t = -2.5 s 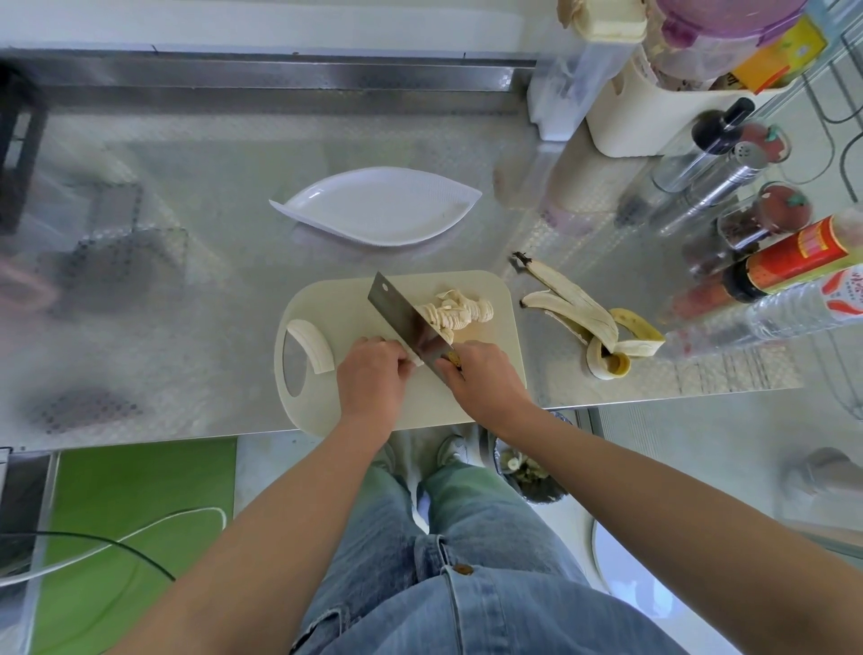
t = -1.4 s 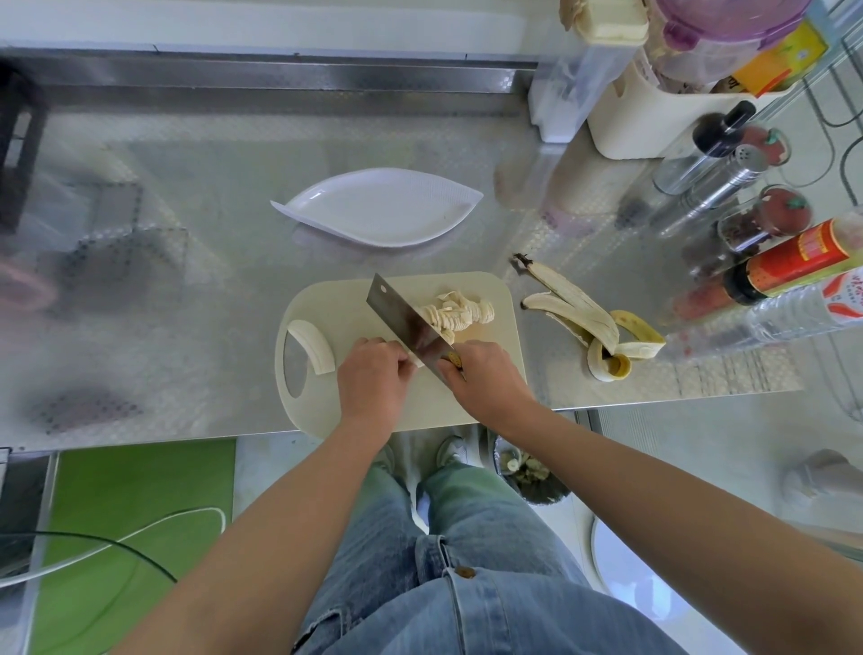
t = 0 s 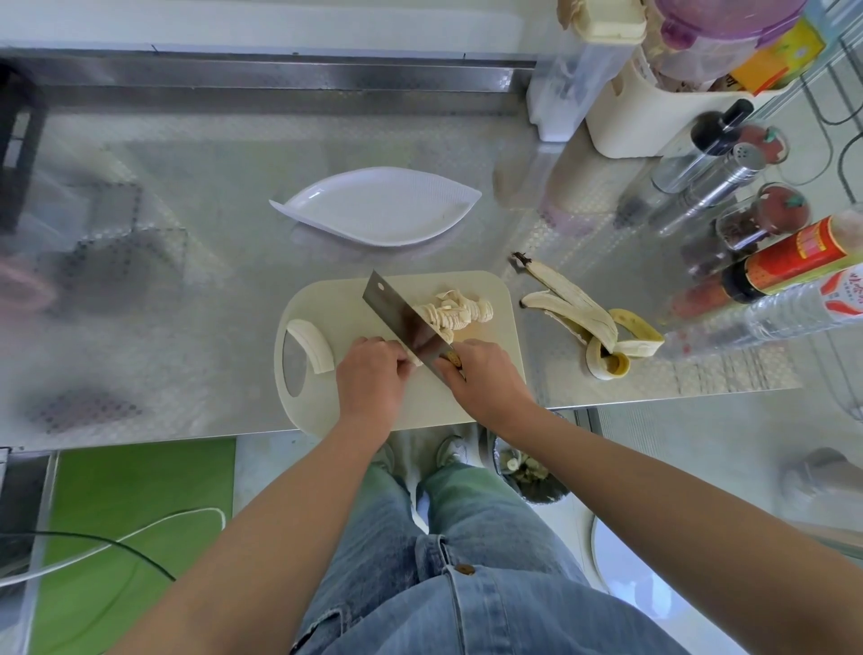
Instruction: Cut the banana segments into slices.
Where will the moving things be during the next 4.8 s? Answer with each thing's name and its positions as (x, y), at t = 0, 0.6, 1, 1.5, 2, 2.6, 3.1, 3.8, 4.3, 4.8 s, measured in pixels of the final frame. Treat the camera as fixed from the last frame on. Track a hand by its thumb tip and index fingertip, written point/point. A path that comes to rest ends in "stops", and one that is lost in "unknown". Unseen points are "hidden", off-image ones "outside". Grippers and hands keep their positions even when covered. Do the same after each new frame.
steel cleaver with yellow handle: (410, 324) (408, 334) (409, 328) (406, 334) (405, 328) (403, 331) (405, 329) (408, 323) (408, 338) (419, 349)
left hand: (407, 354)/(401, 356) (408, 355)/(402, 356) (408, 355)/(402, 356) (409, 354)/(401, 356) (409, 354)/(401, 355) (409, 355)/(401, 356) (409, 355)/(401, 357) (404, 352)/(399, 356) (347, 345)/(314, 326) (329, 357)/(293, 336)

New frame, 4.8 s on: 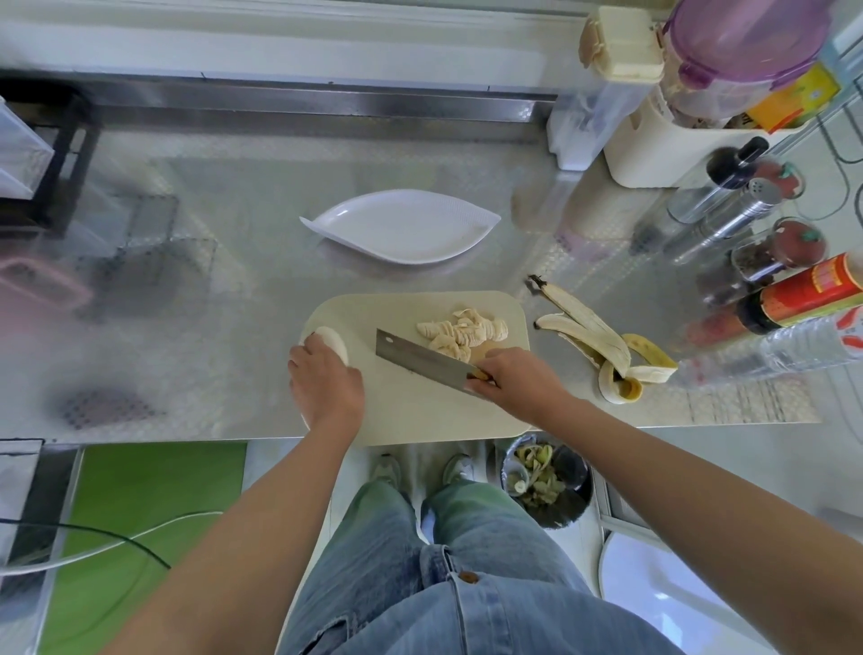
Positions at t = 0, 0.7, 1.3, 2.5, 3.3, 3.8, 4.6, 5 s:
steel cleaver with yellow handle: (434, 365) (431, 335) (432, 337) (431, 340) (421, 342) (415, 344) stops
peeled banana segment: (332, 346) (350, 355) (406, 386) (398, 378) (406, 370) stops
left hand: (347, 368)/(314, 346) (347, 381)/(340, 345) (399, 394)/(399, 369) (403, 376)/(378, 361) (407, 372)/(396, 365) (405, 371)/(398, 370) stops
right hand: (466, 378)/(483, 384) (464, 353)/(481, 366) (463, 362)/(484, 376) (459, 367)/(481, 387) (444, 366)/(466, 386) (445, 369)/(464, 385) (439, 368)/(458, 384) (438, 369)/(454, 385)

